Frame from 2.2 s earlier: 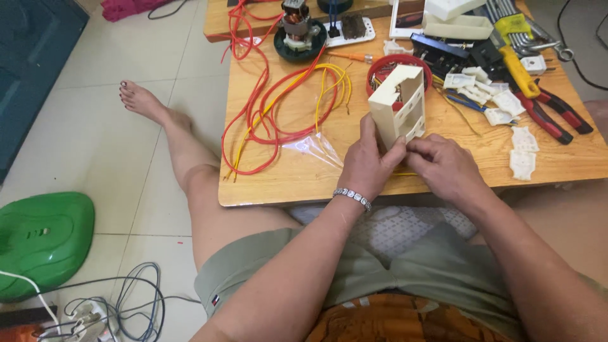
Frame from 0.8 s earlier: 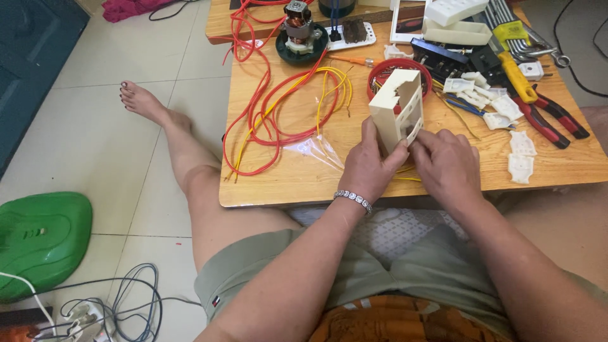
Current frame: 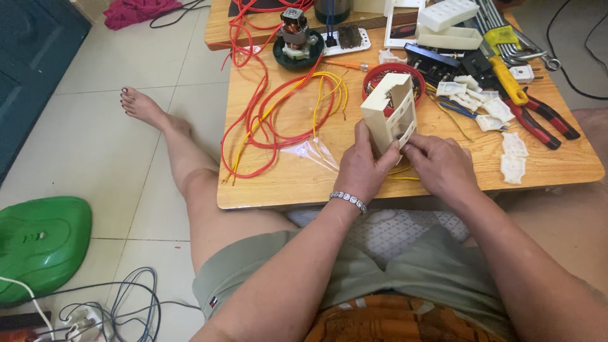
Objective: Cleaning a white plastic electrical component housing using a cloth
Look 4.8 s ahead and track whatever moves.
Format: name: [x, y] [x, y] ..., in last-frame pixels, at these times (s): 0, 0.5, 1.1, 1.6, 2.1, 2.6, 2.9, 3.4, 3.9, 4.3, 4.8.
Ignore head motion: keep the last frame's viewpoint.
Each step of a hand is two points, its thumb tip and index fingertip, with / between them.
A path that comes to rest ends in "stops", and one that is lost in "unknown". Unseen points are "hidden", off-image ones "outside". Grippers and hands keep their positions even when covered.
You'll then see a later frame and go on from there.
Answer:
small white cleaning cloth: hidden hidden hidden hidden hidden hidden hidden hidden [439, 124] [420, 116] [400, 115]
left hand: [397, 145]/[372, 122] [399, 148]/[374, 121] [397, 148]/[373, 122] [401, 150]/[368, 120] [394, 143]/[347, 104] [388, 137]/[344, 107] [390, 136]/[347, 106] [392, 139]/[354, 103] [387, 139]/[349, 104] [391, 136]/[351, 105] [389, 141]/[353, 104]
right hand: [408, 148]/[403, 144] [405, 160]/[400, 159] [401, 168]/[397, 162] [395, 169]/[394, 166] [388, 163]/[383, 156] [377, 176]/[375, 156] [389, 175]/[389, 159] [386, 174]/[388, 160] [451, 130]/[447, 133] [426, 120]/[429, 111] [406, 115]/[406, 109]

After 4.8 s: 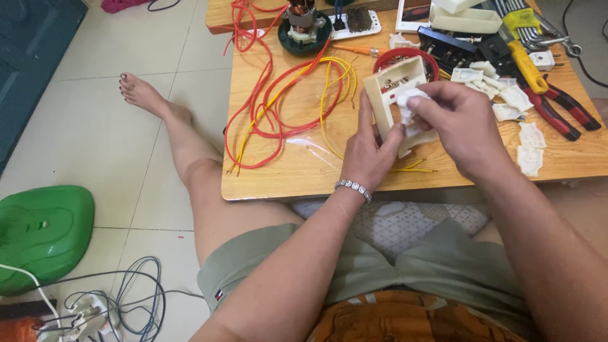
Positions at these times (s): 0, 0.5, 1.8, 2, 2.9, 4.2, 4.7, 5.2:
white plastic electrical box housing: [397, 101] [395, 103] [396, 103] [402, 97] [407, 99] [400, 106] [393, 108] [415, 119]
small white cleaning cloth: [409, 103] [416, 92] [399, 100] [437, 89] [429, 62] [445, 80] [443, 97] [451, 100]
left hand: [397, 130]/[359, 91] [403, 126]/[365, 92] [401, 133]/[366, 94] [399, 132]/[369, 89] [394, 136]/[381, 95] [407, 140]/[357, 84] [403, 128]/[362, 88] [408, 135]/[393, 99]
right hand: [416, 103]/[415, 96] [407, 99]/[415, 77] [391, 107]/[401, 90] [435, 88]/[439, 79] [427, 57]/[426, 53] [449, 71]/[445, 62] [433, 85]/[428, 91] [423, 105]/[417, 85]

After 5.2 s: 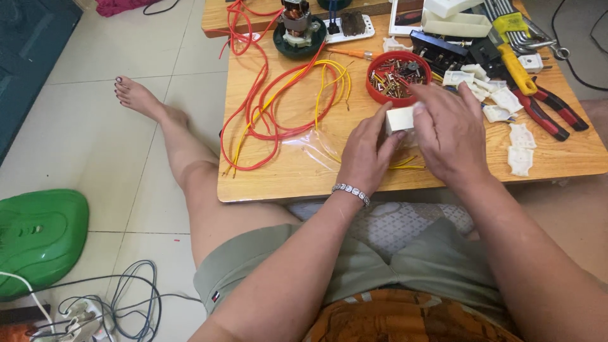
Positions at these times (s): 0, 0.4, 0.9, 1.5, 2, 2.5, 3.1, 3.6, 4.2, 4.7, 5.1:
white plastic electrical box housing: [410, 121] [426, 125] [434, 123] [437, 121] [431, 125] [430, 126] [436, 122] [432, 120] [409, 114] stops
small white cleaning cloth: [445, 101] [451, 103] [404, 119] [392, 125] [463, 113] [449, 115] [402, 120] [487, 90] [411, 94] [443, 83] [429, 81]
left hand: [404, 136]/[389, 101] [410, 143]/[399, 107] [402, 151]/[394, 111] [402, 143]/[393, 115] [408, 150]/[390, 115] [409, 150]/[392, 114] [406, 152]/[392, 112] [407, 150]/[398, 109] [410, 133]/[389, 94] [404, 140]/[386, 107] [405, 140]/[388, 106]
right hand: [418, 106]/[412, 87] [449, 103]/[458, 90] [401, 125]/[403, 112] [384, 129]/[386, 120] [458, 109]/[457, 105] [440, 111]/[440, 103] [395, 124]/[396, 116] [492, 95]/[486, 87] [408, 94]/[405, 84] [433, 85]/[435, 77] [420, 78]/[420, 74]

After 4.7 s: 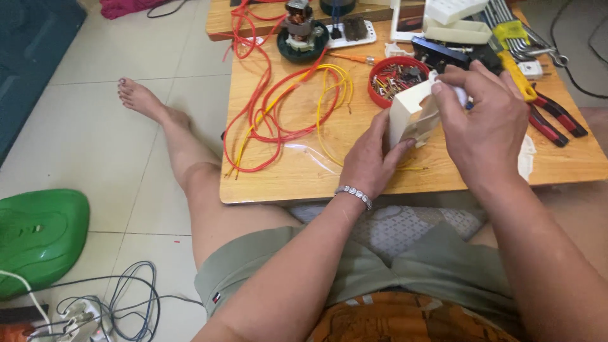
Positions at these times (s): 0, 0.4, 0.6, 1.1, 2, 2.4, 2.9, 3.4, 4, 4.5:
white plastic electrical box housing: [416, 112] [414, 115] [421, 111] [424, 111] [412, 119] [419, 114] [393, 108] [380, 117] [382, 119] [386, 120]
small white cleaning cloth: [448, 87] [435, 86] [470, 76] [465, 67] [392, 93] [436, 70] [424, 82] [398, 79] [410, 84] [431, 111]
left hand: [409, 144]/[391, 110] [410, 144]/[392, 110] [412, 143]/[392, 109] [411, 145]/[391, 109] [407, 148]/[389, 110] [409, 145]/[389, 108] [396, 137]/[358, 92] [385, 132]/[366, 116] [382, 136]/[368, 122] [380, 135]/[368, 121]
right hand: [439, 89]/[441, 82] [426, 82]/[426, 79] [452, 81]/[459, 77] [466, 70]/[485, 48] [397, 93]/[399, 92] [445, 69]/[453, 65] [423, 89]/[421, 89] [389, 85]/[396, 79] [408, 89]/[408, 81] [431, 114]/[425, 107]

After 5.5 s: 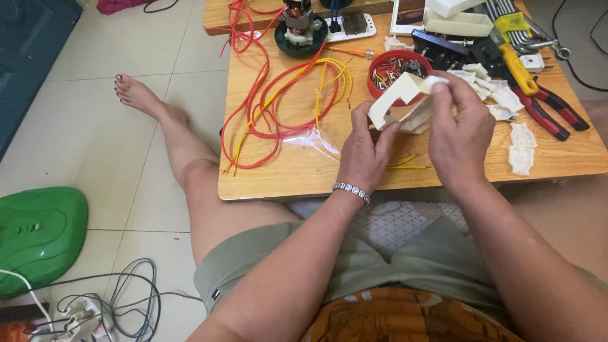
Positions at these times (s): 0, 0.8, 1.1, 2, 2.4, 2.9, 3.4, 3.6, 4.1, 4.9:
white plastic electrical box housing: [404, 105] [400, 108] [409, 121] [420, 125] [430, 123] [418, 126] [425, 121] stops
small white cleaning cloth: [433, 84] [419, 95] [447, 90] [412, 111] [417, 136] [415, 115] [422, 141] [450, 125] [441, 109] [449, 132]
left hand: [396, 124]/[374, 106] [397, 127]/[367, 93] [406, 133]/[368, 95] [425, 152]/[392, 106] [415, 158]/[391, 105] [416, 157]/[391, 106] [419, 156]/[392, 98] [416, 151]/[397, 98] [428, 141]/[405, 101] [427, 141]/[403, 100]
right hand: [444, 84]/[430, 77] [424, 103]/[418, 83] [450, 93]/[455, 77] [409, 110]/[408, 104] [413, 139]/[414, 132] [412, 115]/[412, 112] [426, 140]/[424, 135] [450, 127]/[452, 119] [442, 111]/[444, 105] [446, 133]/[447, 129]

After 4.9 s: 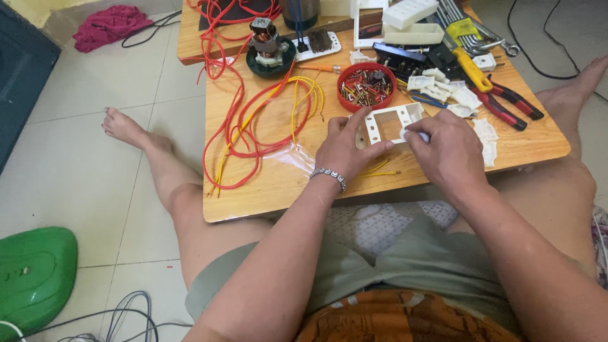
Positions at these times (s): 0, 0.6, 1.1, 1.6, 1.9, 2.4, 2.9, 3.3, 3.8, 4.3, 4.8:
white plastic electrical box housing: [391, 125] [387, 127] [384, 128] [384, 130] [386, 127] [385, 124] [386, 115] stops
small white cleaning cloth: [412, 136] [401, 140] [421, 132] [410, 108] [371, 123] [414, 98] [356, 128] [355, 128] [354, 137] [354, 135] [364, 119]
left hand: [392, 146]/[368, 110] [391, 148]/[360, 109] [389, 159]/[366, 115] [381, 147]/[361, 123] [371, 154]/[360, 122] [367, 150]/[360, 118] [366, 146]/[355, 132] [364, 147]/[354, 132] [360, 148]/[352, 132] [360, 145]/[350, 135] [367, 143]/[353, 133]
right hand: [409, 137]/[411, 133] [398, 144]/[399, 137] [409, 136]/[415, 126] [406, 114]/[410, 103] [367, 128]/[368, 117] [414, 101]/[415, 95] [360, 131]/[356, 124] [355, 131]/[354, 124] [356, 138]/[354, 132] [357, 140]/[355, 134] [364, 126]/[362, 113]

